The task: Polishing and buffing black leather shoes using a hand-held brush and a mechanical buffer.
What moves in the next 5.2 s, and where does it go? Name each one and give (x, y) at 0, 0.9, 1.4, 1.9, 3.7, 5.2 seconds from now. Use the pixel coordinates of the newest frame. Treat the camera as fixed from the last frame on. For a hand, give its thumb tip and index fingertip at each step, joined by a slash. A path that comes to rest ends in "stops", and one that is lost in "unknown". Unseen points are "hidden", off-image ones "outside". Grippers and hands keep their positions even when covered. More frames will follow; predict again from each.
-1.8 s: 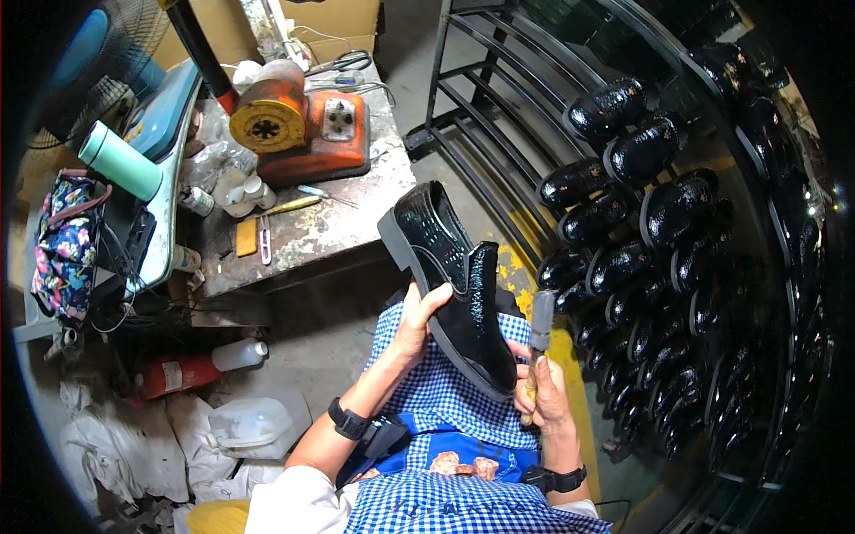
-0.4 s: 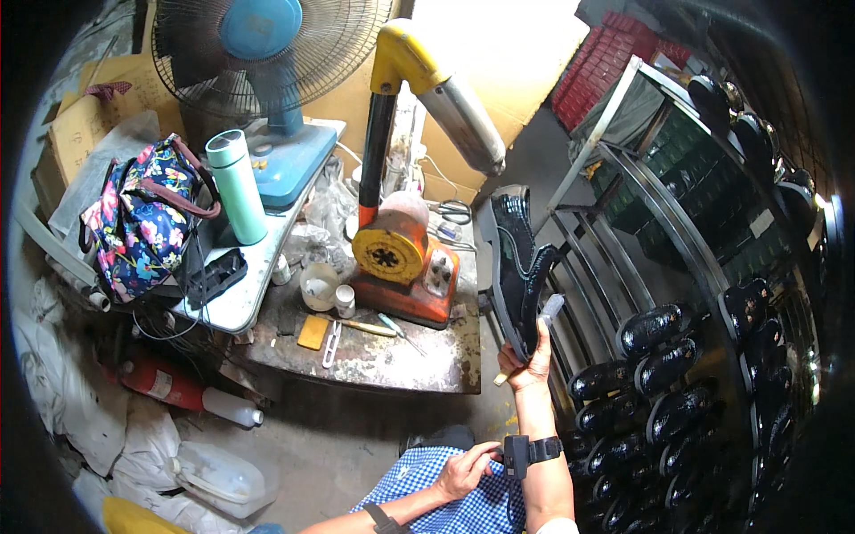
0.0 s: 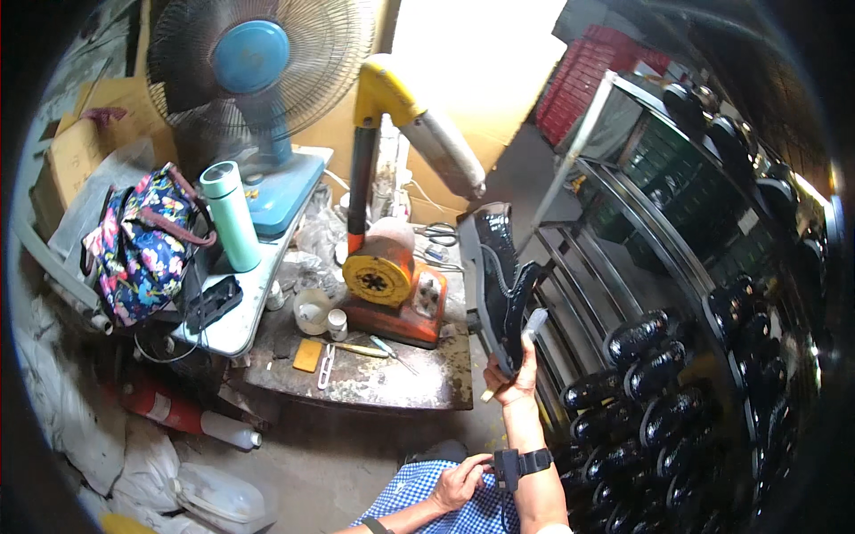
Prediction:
wooden-handled brush with gray wrapped head: (533, 327) outside outside outside (590, 526) (546, 515)
glossy black leather loafer: (500, 287) (693, 525) (697, 501) stops
glossy black leather loafer: hidden hidden (697, 530) outside (534, 516) (532, 501)
left hand: (478, 468)/(486, 456) (454, 454)/(464, 446) (457, 450)/(466, 445) (456, 450)/(463, 444) (507, 527)/(501, 483) (505, 518)/(496, 480)
right hand: (529, 338)/(504, 345) outside outside outside outside/(604, 526) outside/(563, 519)

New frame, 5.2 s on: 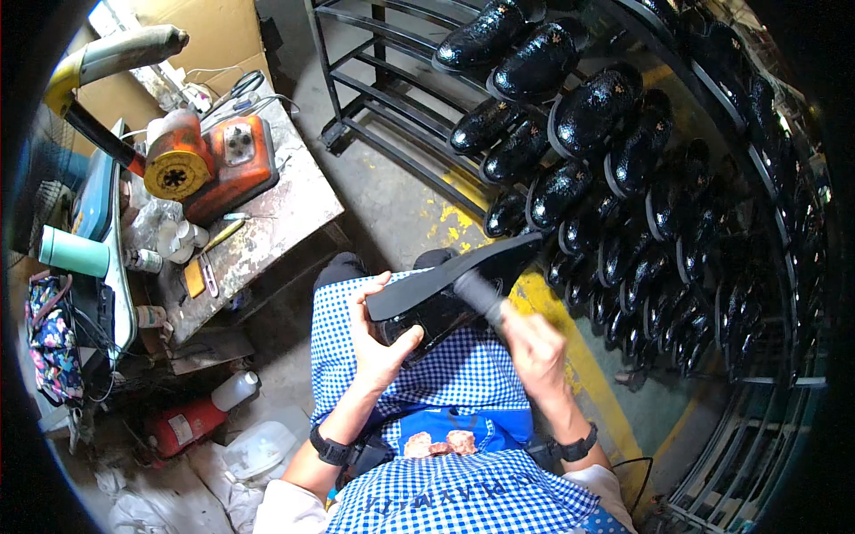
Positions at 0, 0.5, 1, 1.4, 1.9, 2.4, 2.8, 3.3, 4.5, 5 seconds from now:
wooden-handled brush with gray wrapped head: (486, 303) (479, 315) (483, 298) (497, 280) (480, 294) (463, 317) (518, 273) (478, 281) (463, 302) (477, 296)
glossy black leather loafer: (448, 294) (449, 289) (439, 282) (437, 285) (437, 285) (436, 285) (438, 279) (436, 275) (435, 281) (429, 279)
left hand: (425, 330)/(383, 286) (422, 325)/(383, 278) (413, 319)/(373, 275) (424, 324)/(384, 281) (419, 327)/(382, 283) (408, 325)/(373, 282) (409, 321)/(370, 278) (401, 325)/(365, 281) (409, 324)/(374, 283) (402, 320)/(368, 280)
right hand: (513, 327)/(510, 303) (503, 337)/(499, 315) (506, 318)/(502, 300) (512, 309)/(510, 288) (506, 314)/(499, 296) (491, 328)/(480, 312) (536, 296)/(535, 278) (498, 308)/(496, 286) (488, 321)/(483, 303) (499, 317)/(495, 298)

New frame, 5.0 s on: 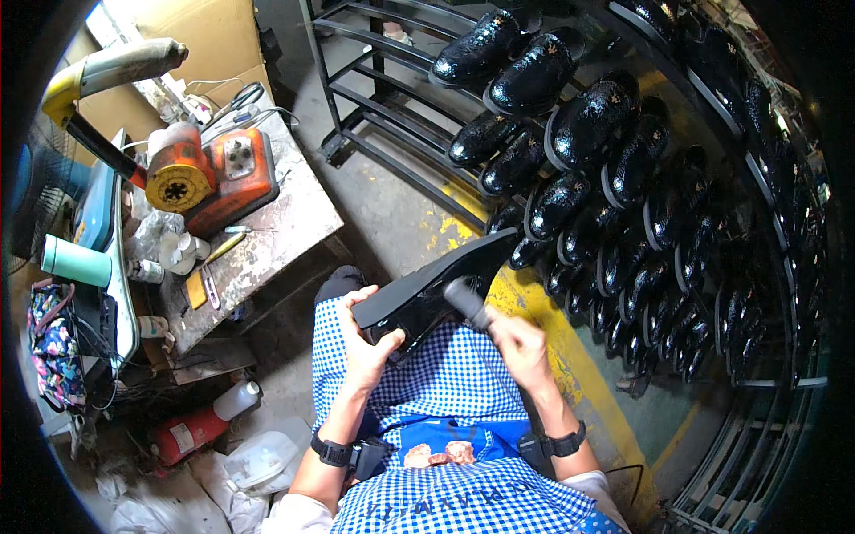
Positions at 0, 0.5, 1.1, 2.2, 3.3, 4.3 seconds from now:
wooden-handled brush with gray wrapped head: (476, 310) (474, 309) (466, 315) (604, 275) (709, 346) (653, 395)
glossy black leather loafer: (427, 294) (430, 294) (431, 295) (484, 320) (734, 276) (734, 276)
glossy black leather loafer: (732, 323) (732, 323) (732, 323) (732, 323) (732, 323) (699, 335)
left hand: (402, 335)/(367, 296) (403, 336)/(367, 296) (407, 339)/(372, 298) (390, 336)/(380, 284) (474, 320)/(481, 310) (474, 319)/(483, 309)
right hand: (498, 330)/(493, 312) (497, 329)/(491, 312) (490, 331)/(483, 313) (578, 313)/(573, 264) (714, 332)/(695, 330) (654, 400)/(645, 387)

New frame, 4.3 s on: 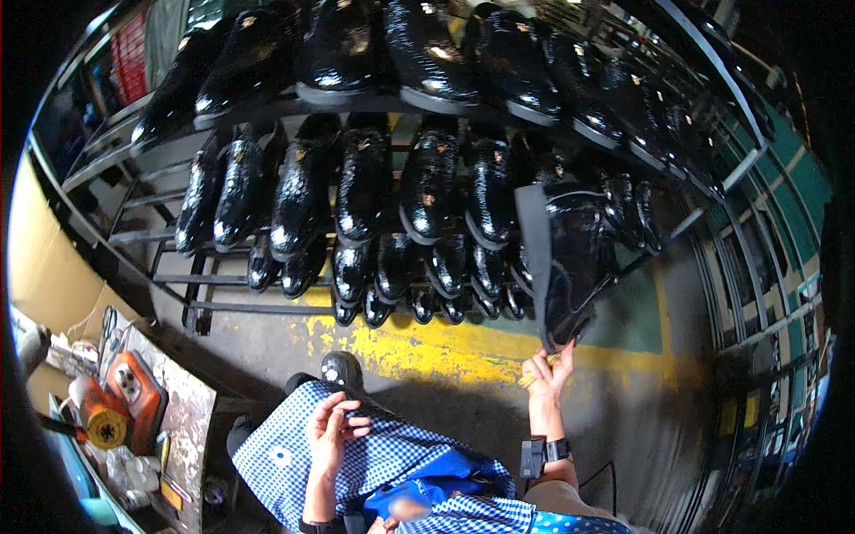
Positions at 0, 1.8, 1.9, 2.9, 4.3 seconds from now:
wooden-handled brush with gray wrapped head: (568, 340) (510, 353) (523, 353) (646, 264) (539, 337)
glossy black leather loafer: (564, 260) (398, 352) (411, 331) (591, 213) (591, 213)
glossy black leather loafer: (623, 210) (623, 210) (623, 210) (623, 210) (444, 298)
left hand: (336, 408)/(341, 394) (293, 408)/(308, 380) (300, 407)/(314, 380) (334, 406)/(340, 393) (329, 411)/(336, 398)
right hand: (575, 341)/(552, 342) (490, 382)/(485, 372) (502, 376)/(494, 368) (643, 239)/(630, 256) (527, 333)/(509, 340)

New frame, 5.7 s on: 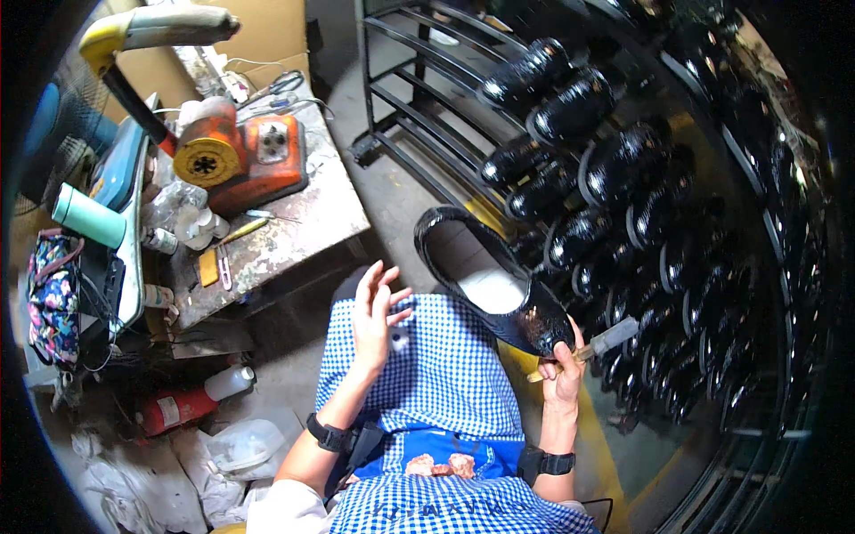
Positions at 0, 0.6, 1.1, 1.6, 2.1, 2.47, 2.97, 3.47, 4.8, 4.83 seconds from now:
wooden-handled brush with gray wrapped head: (601, 343) (493, 128) (391, 58) (375, 54) (460, 143) (591, 263) (660, 427) (697, 463) (621, 460) (609, 463)
glossy black leather loafer: (494, 283) (387, 101) (308, 66) (292, 58) (351, 121) (464, 207) (689, 342) (741, 413) (750, 388) (750, 388)
glossy black leather loafer: (739, 393) (739, 393) (739, 393) (739, 393) (739, 393) (739, 393) (739, 393) hidden (692, 439) (686, 435)
left hand: (384, 287)/(382, 266) (386, 310)/(390, 293) (391, 308)/(398, 294) (388, 306)/(396, 293) (385, 309)/(391, 295) (382, 304)/(389, 291) (350, 296)/(355, 284) (351, 277)/(358, 269) (400, 306)/(408, 304) (399, 308)/(407, 306)
right hand: (559, 343)/(564, 315) (440, 129)/(459, 125) (350, 65)/(367, 77) (334, 57)/(343, 63) (422, 151)/(425, 154) (543, 276)/(549, 239) (649, 417)/(648, 404) (712, 436)/(708, 439) (649, 472)/(640, 454) (644, 469)/(633, 453)

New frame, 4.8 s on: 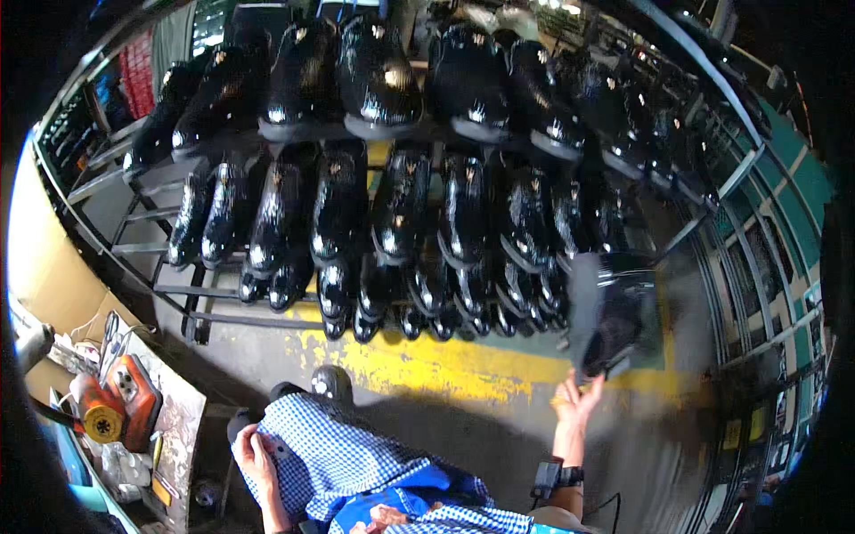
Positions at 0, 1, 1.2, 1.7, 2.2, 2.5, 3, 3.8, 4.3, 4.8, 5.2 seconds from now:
wooden-handled brush with gray wrapped head: (562, 398) (434, 369) (433, 367) (435, 371) (563, 367) (612, 366) (656, 281) (395, 387) (399, 389) (388, 373) (387, 366)
glossy black leather loafer: (611, 311) (303, 439) (313, 440) (322, 432) (572, 281) (658, 298) (656, 225) hidden hidden hidden hidden
glossy black leather loafer: (254, 284) (254, 284) (254, 284) (254, 284) (254, 284) (254, 284) (254, 284) (251, 286) (249, 287) (182, 368) (185, 418)
left hand: (254, 434)/(257, 429) (239, 430)/(260, 413) (251, 430)/(270, 413) (254, 425)/(270, 415) (300, 421)/(316, 413) (303, 421)/(314, 413) (312, 421)/(321, 412) (272, 269)/(253, 258) (249, 272)/(249, 282) (199, 409)/(196, 404) (199, 448)/(186, 435)
right hand: (602, 372)/(578, 369) (415, 417)/(405, 375) (417, 412)/(411, 372) (422, 410)/(417, 376) (569, 359)/(554, 351) (647, 350)/(627, 345) (642, 264)/(635, 268) (377, 396)/(373, 401) (381, 399)/(379, 404) (376, 393)/(375, 398) (378, 388)/(378, 394)

